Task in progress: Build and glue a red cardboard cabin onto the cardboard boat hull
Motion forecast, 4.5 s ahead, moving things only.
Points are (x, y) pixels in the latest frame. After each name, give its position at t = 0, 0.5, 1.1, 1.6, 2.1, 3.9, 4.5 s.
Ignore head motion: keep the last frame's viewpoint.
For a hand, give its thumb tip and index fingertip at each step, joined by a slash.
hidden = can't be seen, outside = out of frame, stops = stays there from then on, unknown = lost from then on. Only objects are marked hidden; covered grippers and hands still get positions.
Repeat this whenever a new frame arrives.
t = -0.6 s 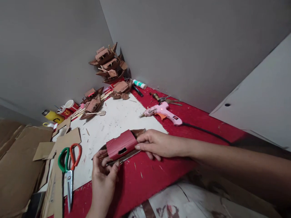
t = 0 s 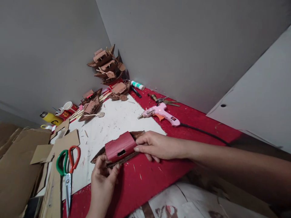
red curved cardboard cabin: (120, 146) (120, 146) (118, 147) (120, 148) (120, 149) (78, 137) (92, 133)
brown cardboard boat hull: (122, 157) (122, 156) (120, 157) (119, 158) (118, 160) (114, 152) (106, 154)
pink hot glue gun: (160, 112) (160, 112) (160, 112) (159, 113) (163, 110) (139, 120) (137, 152)
left hand: (119, 163)/(111, 161) (119, 161)/(111, 161) (117, 160)/(109, 161) (118, 161)/(111, 162) (117, 163)/(112, 162) (73, 146)/(72, 151) (98, 147)/(101, 147)
right hand: (135, 149)/(141, 156) (135, 150)/(138, 157) (134, 143)/(133, 145) (161, 118)/(167, 119) (166, 111)/(166, 116) (135, 132)/(131, 133) (138, 154)/(141, 154)

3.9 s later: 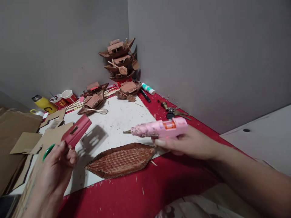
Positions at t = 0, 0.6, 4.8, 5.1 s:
red curved cardboard cabin: (76, 132) (94, 130) stops
brown cardboard boat hull: (122, 160) (111, 161) (117, 162) (117, 164)
pink hot glue gun: (161, 128) (147, 163) (157, 124) (154, 122)
left hand: (68, 142)/(67, 148) (98, 148)/(100, 148) (102, 150)/(103, 156) (92, 142)/(88, 149)
right hand: (153, 142)/(144, 141) (145, 165)/(149, 166) (153, 126)/(161, 129) (152, 126)/(160, 123)

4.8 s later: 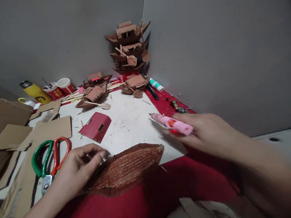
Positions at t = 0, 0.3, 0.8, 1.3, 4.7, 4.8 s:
red curved cardboard cabin: (96, 127) (95, 127) (100, 125) (155, 136) (131, 166) (137, 174)
brown cardboard boat hull: (125, 170) (126, 172) (126, 172) (126, 172) (141, 172) (152, 158)
pink hot glue gun: (172, 125) (164, 122) stops
left hand: (106, 153)/(106, 159) (92, 142)/(87, 149) (96, 149)/(93, 154) (95, 160)/(98, 161) (124, 161)/(120, 158) (121, 168)/(121, 162)
right hand: (168, 128)/(175, 131) (162, 127)/(171, 123) (167, 119)/(163, 111) (158, 142)/(156, 144) (151, 141)/(143, 143) (150, 142)/(143, 146)

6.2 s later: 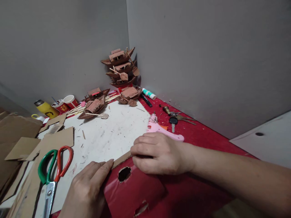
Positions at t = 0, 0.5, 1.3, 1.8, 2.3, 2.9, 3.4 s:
red curved cardboard cabin: (134, 188) (131, 185) (117, 170) (122, 175) (124, 178) stops
brown cardboard boat hull: (122, 160) (121, 160) (124, 144) (122, 147) (122, 150) (119, 154) (110, 156)
pink hot glue gun: (157, 128) (157, 128) (157, 128) (156, 128) (173, 135) (145, 133) (150, 147)
left hand: (99, 176)/(114, 162) (101, 175)/(115, 162) (98, 168)/(107, 157) (99, 168)/(103, 163) (102, 168)/(104, 162) (105, 166)/(102, 160) (101, 163)/(102, 163)
right hand: (134, 159)/(137, 163) (132, 159)/(136, 163) (146, 141)/(140, 130) (163, 134)/(164, 133) (178, 145)/(175, 154) (142, 151)/(136, 152) (145, 162)/(136, 158)

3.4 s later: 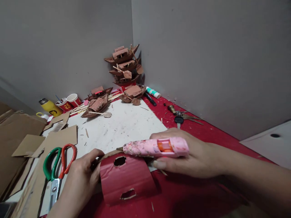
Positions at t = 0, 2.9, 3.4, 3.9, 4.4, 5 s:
red curved cardboard cabin: (127, 179) (119, 151) (117, 152) (118, 153) stops
brown cardboard boat hull: (114, 155) (121, 163) (118, 164) (121, 164) (122, 166) (122, 168)
pink hot glue gun: (157, 147) (158, 170) (147, 167) (172, 164) (178, 174) (187, 197)
left hand: (105, 161)/(106, 162) (113, 172)/(110, 150) (113, 171)/(112, 151) (114, 174)/(112, 153) (114, 172)/(111, 154) (115, 174)/(109, 154)
right hand: (152, 162)/(142, 158) (151, 178)/(157, 180) (146, 183)/(126, 174) (164, 168)/(176, 177) (175, 176)/(188, 178) (147, 162)/(136, 153)

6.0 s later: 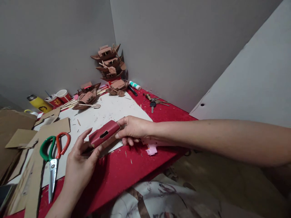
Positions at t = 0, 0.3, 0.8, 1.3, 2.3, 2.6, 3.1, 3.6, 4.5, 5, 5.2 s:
red curved cardboard cabin: (104, 133) (102, 133) (98, 137) (98, 121) (62, 142) (70, 149) (93, 153) (97, 150) (100, 150) (67, 130) (62, 131)
brown cardboard boat hull: (107, 144) (105, 145) (101, 149) (98, 131) (65, 154) (71, 160) (93, 160) (96, 161) (98, 161) (67, 140) (59, 142)
left hand: (102, 143)/(92, 130) (100, 145)/(90, 130) (95, 148)/(86, 132) (75, 146)/(53, 133) (38, 131)/(66, 119) (48, 125)/(81, 124) (78, 124)/(100, 125) (85, 124)/(95, 118) (86, 125)/(96, 121) (27, 139)/(46, 121) (9, 149)/(32, 121)
right hand: (116, 137)/(111, 135) (112, 138)/(108, 137) (109, 141)/(104, 141) (107, 130)/(103, 128) (108, 126)/(106, 127) (106, 117)/(114, 129) (91, 108)/(95, 114) (86, 122)/(91, 126) (83, 125)/(87, 129) (100, 143)/(97, 138) (91, 155)/(88, 144)

